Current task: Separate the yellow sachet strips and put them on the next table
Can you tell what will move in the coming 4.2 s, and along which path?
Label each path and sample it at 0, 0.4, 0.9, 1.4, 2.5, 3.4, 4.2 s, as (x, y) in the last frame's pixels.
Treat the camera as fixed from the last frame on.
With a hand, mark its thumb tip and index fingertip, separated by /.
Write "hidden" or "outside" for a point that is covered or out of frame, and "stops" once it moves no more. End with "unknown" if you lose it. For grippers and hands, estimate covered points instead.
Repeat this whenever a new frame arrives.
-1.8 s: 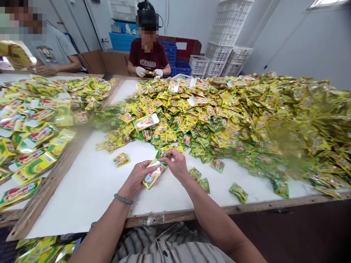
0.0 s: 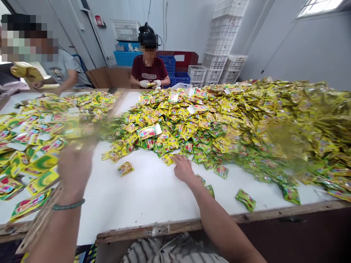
small yellow sachet: (126, 169) (132, 167) (138, 167) stops
bunch of yellow sachets: hidden (171, 163) (177, 161) (167, 159) (164, 164) (166, 159) (163, 159)
left hand: (93, 148)/(78, 145) (133, 166)/(130, 162) (167, 147)/(164, 152) (162, 162)/(157, 157) (163, 163)/(159, 161) (163, 166)/(162, 163) (163, 167)/(162, 163)
right hand: (178, 166)/(171, 158) (171, 163)/(169, 164) (174, 157)/(178, 155) unknown

